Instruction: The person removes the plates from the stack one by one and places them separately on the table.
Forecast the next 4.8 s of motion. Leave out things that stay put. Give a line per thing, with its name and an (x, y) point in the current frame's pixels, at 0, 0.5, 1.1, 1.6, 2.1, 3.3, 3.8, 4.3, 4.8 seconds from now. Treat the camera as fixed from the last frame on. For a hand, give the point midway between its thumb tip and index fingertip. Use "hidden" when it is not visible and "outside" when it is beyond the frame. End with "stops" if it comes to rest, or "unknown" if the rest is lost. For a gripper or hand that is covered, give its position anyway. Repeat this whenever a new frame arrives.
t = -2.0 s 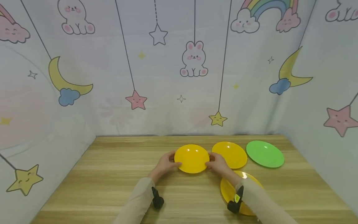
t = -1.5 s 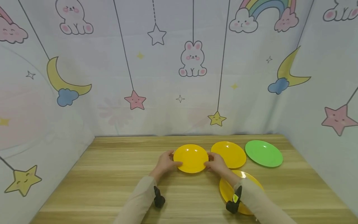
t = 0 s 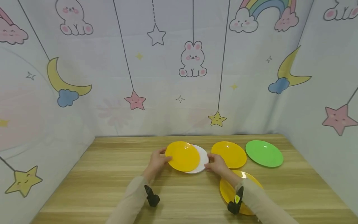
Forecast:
small yellow plate: (182, 156) (172, 154) (156, 155) (153, 159) stops
white plate: (200, 160) (194, 159) (191, 159) stops
left hand: (167, 152) (155, 151) (140, 152) (137, 157) (139, 160) (138, 161) (141, 152) (166, 151) (172, 155)

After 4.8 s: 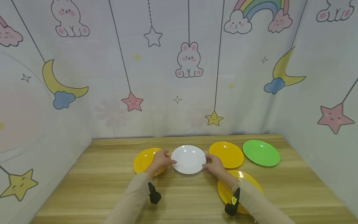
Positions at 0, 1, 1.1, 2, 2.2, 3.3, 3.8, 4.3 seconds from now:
white plate: (189, 159) (189, 159) (188, 159) (183, 155) (179, 153) (136, 153) (121, 159) (113, 163)
white plate: hidden hidden hidden (196, 165) (194, 163) (190, 160) stops
left hand: (170, 156) (174, 160) (174, 158) (167, 151) (162, 150) (119, 155) (103, 161) (96, 167)

